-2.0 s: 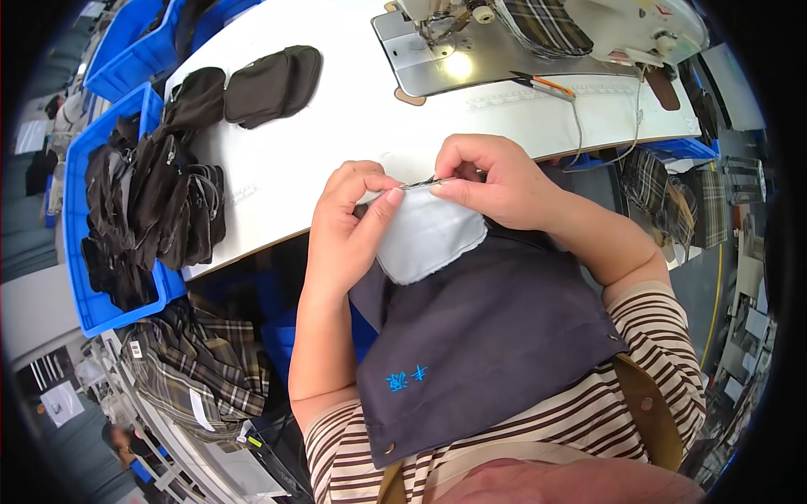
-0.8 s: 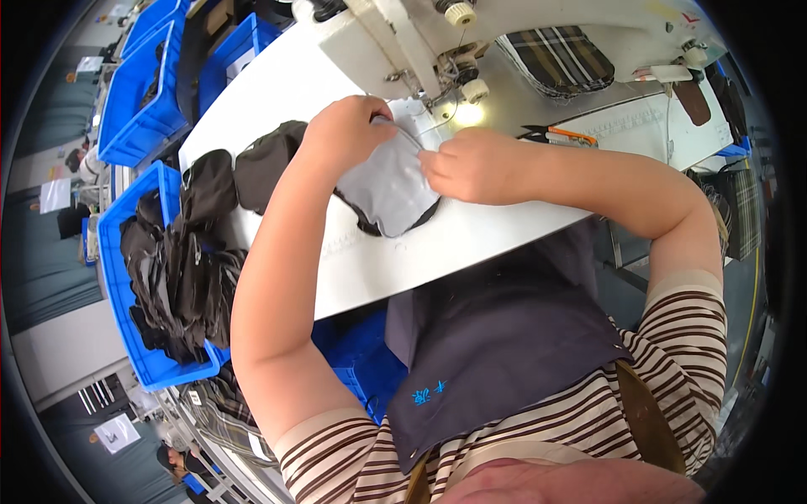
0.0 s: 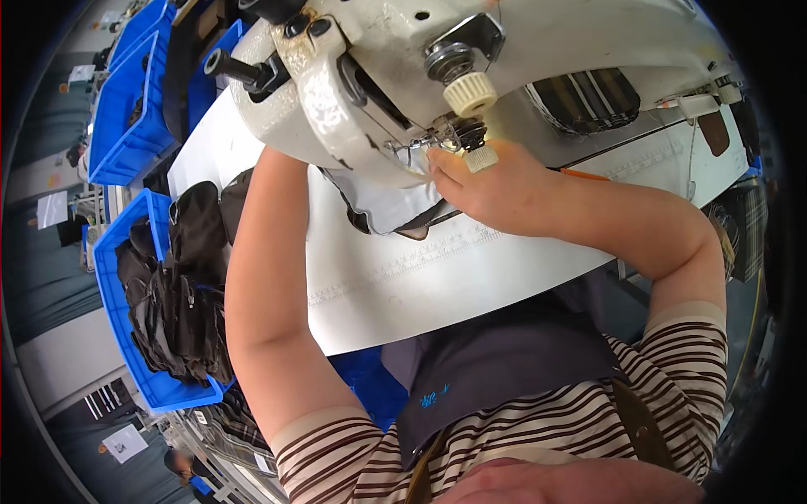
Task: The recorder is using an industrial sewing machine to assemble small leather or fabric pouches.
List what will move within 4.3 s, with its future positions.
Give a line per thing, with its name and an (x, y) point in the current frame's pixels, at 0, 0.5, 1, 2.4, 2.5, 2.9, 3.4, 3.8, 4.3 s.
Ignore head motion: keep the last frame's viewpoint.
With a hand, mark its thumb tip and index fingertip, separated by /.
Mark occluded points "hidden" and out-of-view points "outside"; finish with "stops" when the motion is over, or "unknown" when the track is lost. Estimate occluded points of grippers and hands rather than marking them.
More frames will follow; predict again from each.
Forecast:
dark zip pouch with white lining: (386, 199) (406, 164) (359, 157) (386, 172) (427, 186) (409, 189) (406, 192) (403, 179) (402, 180)
left hand: (340, 118)/(335, 96) (444, 175)/(401, 145) (412, 205)/(433, 172) (420, 192)/(424, 163) (425, 191)/(424, 170) (419, 184)/(416, 177) (422, 192)/(405, 182) (388, 201)/(402, 181) (385, 199)/(422, 163)
right hand: (480, 189)/(448, 172) (428, 155)/(429, 143) (466, 185)/(459, 181) (467, 170)/(455, 159) (474, 162)/(469, 155) (471, 161)/(474, 157) (455, 174)/(475, 159) (461, 181)/(461, 179) (471, 195)/(436, 177)

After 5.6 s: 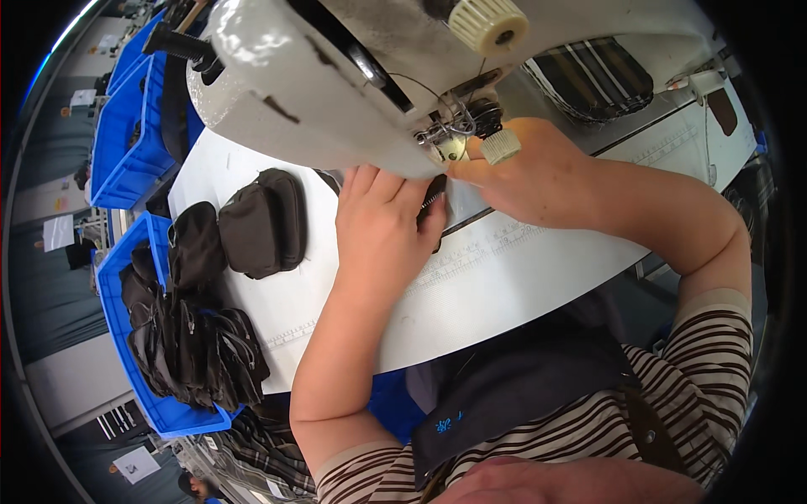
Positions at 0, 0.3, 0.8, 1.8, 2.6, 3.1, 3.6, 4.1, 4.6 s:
dark zip pouch with white lining: (430, 199) hidden hidden hidden (357, 174) (338, 180) (366, 176) (351, 187) (314, 188)
left hand: (422, 202)/(432, 166) (424, 195)/(432, 172) (416, 193)/(425, 170) (412, 183)/(426, 162) (423, 191)/(435, 161) (421, 187)/(415, 169) (401, 197)/(394, 186) (423, 189)/(428, 174) (406, 202)/(421, 170)
right hand: (484, 179)/(475, 173) (486, 186)/(481, 181) (482, 188)/(484, 183) (483, 177)/(487, 174) (479, 170)/(487, 169) (474, 164)/(487, 165) (460, 165)/(458, 164) (470, 182)/(471, 184) (484, 193)/(446, 174)

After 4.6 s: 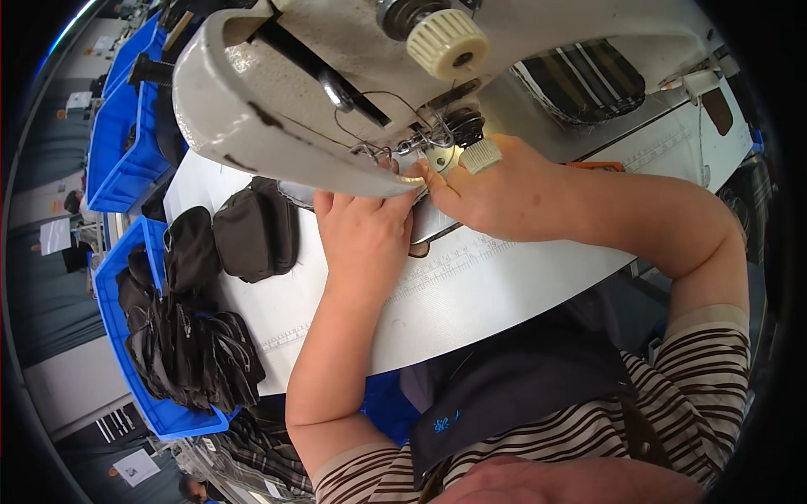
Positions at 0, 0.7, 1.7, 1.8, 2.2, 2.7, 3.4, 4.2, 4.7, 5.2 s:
dark zip pouch with white lining: (305, 194) (400, 189) hidden hidden hidden hidden hidden hidden (318, 203) (314, 202)
left hand: (396, 207)/(410, 175) (389, 198)/(399, 175) (402, 195)/(415, 168) (403, 197)/(415, 169) (393, 202)/(405, 173) (396, 202)/(405, 174) (424, 200)/(419, 163) (408, 202)/(420, 179) (414, 195)/(422, 169) (417, 202)/(421, 179)
right hand: (473, 197)/(435, 178) (477, 186)/(430, 171) (472, 187)/(444, 180) (466, 189)/(453, 184) (464, 184)/(461, 183) (471, 171)/(479, 174) (476, 181)/(482, 182) (480, 182)/(485, 181) (479, 176)/(484, 178) (471, 175)/(474, 176)

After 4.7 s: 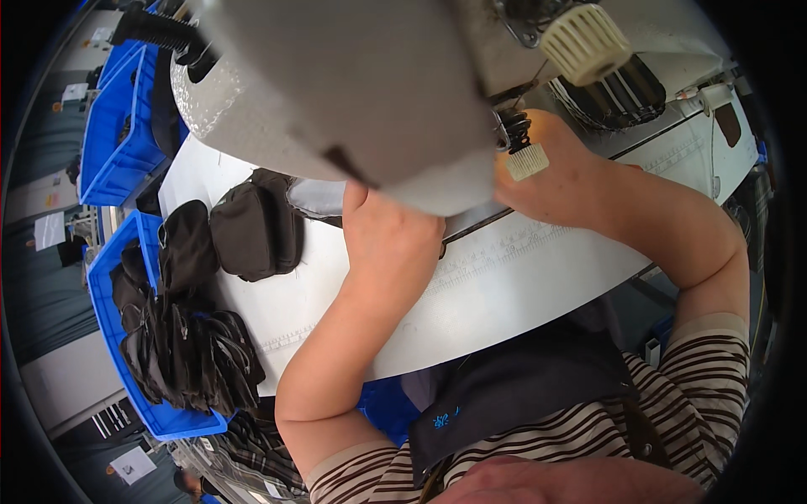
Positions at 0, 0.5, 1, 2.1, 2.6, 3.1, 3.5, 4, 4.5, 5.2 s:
dark zip pouch with white lining: (325, 199) (322, 198) (318, 196) (332, 207) (339, 199) (347, 172) (409, 254) (432, 394) (451, 433) (460, 421)
orange thread snips: (619, 173) (619, 173) (619, 173) (619, 173) (619, 173) (619, 173) (619, 173) (619, 173) (619, 173) (597, 168)
left hand: (428, 193)/(439, 166) (432, 200)/(438, 177) (430, 185)/(427, 166) (430, 200)/(439, 163) (429, 188)/(433, 152) (430, 180)/(430, 150) (366, 254)/(376, 233) (339, 405)/(349, 386) (332, 448)/(362, 438) (368, 419)/(386, 421)
right hand: (496, 176)/(500, 178) (487, 174)/(491, 176) (470, 173)/(454, 163) (493, 187)/(491, 187) (490, 178)/(458, 164) (530, 200)/(523, 188) unknown

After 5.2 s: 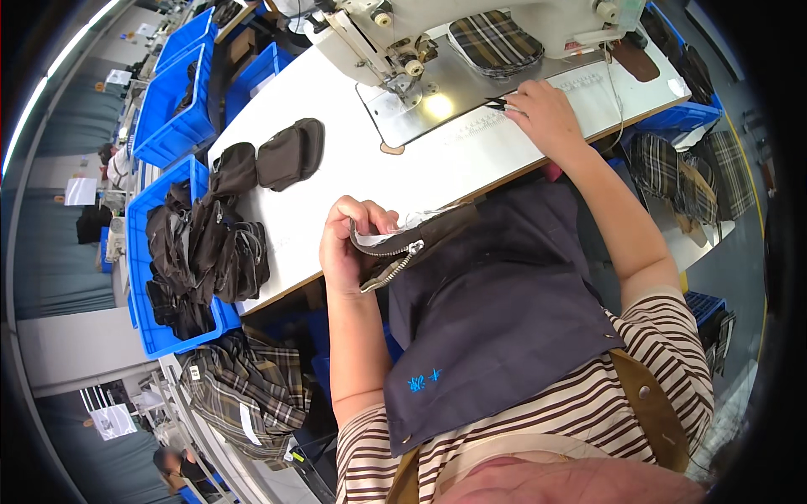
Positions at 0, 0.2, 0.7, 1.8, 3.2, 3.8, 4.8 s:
dark zip pouch with white lining: (410, 243) (406, 244) (385, 221) (398, 226) (408, 231) (421, 213) (230, 168)
orange thread snips: (509, 106) (507, 108) (444, 210) (475, 170) (483, 137) (576, 97) (576, 97)
left hand: (342, 219)/(354, 232) (352, 236)/(364, 239) (393, 259)/(398, 249) (376, 254)/(386, 244) (379, 246)/(387, 243) (372, 193)/(383, 183) (218, 190)/(218, 184)
right hand: (510, 109)/(515, 98) (510, 115)/(507, 104) (444, 218)/(465, 211) (464, 153)/(462, 188) (474, 140)/(477, 135) (445, 204)/(419, 173) (528, 131)/(515, 115)

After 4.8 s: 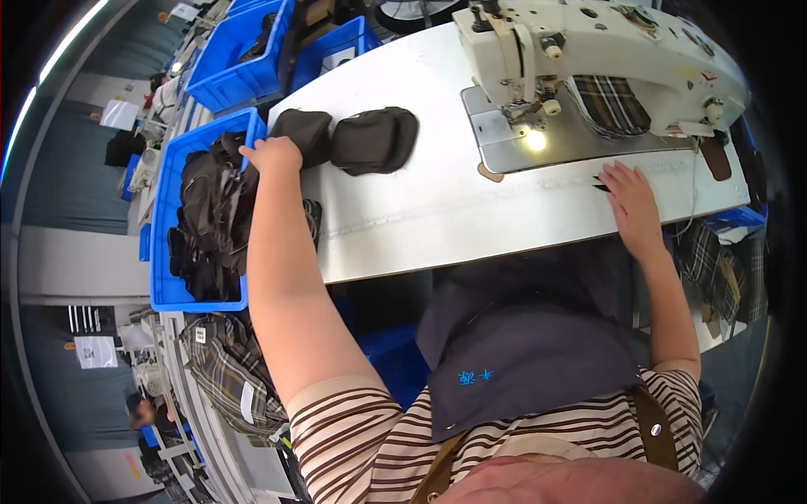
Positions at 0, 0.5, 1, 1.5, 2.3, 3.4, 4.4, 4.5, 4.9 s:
dark brown zip pouch: (369, 140) (370, 139) (428, 172) (461, 214) (485, 278) (495, 301) (496, 299) (498, 298) (480, 288)
plaid fabric piece: (610, 105) (610, 105) (605, 102) (535, 176) stops
left hand: (282, 153)/(282, 148) (376, 151)/(363, 150) (420, 225)/(422, 214) (431, 192)/(410, 190) (473, 254)/(475, 270) (473, 260)/(479, 267) (476, 255)/(475, 270) (478, 257)/(477, 274) (456, 248)/(467, 256)
right hand: (611, 196)/(604, 177) (616, 134)/(613, 118) (613, 123)/(613, 119) (547, 206)/(542, 183) (485, 276)/(488, 262) (506, 270)/(509, 283) (499, 291)/(502, 293) (502, 293)/(502, 294) (506, 291)/(503, 285)

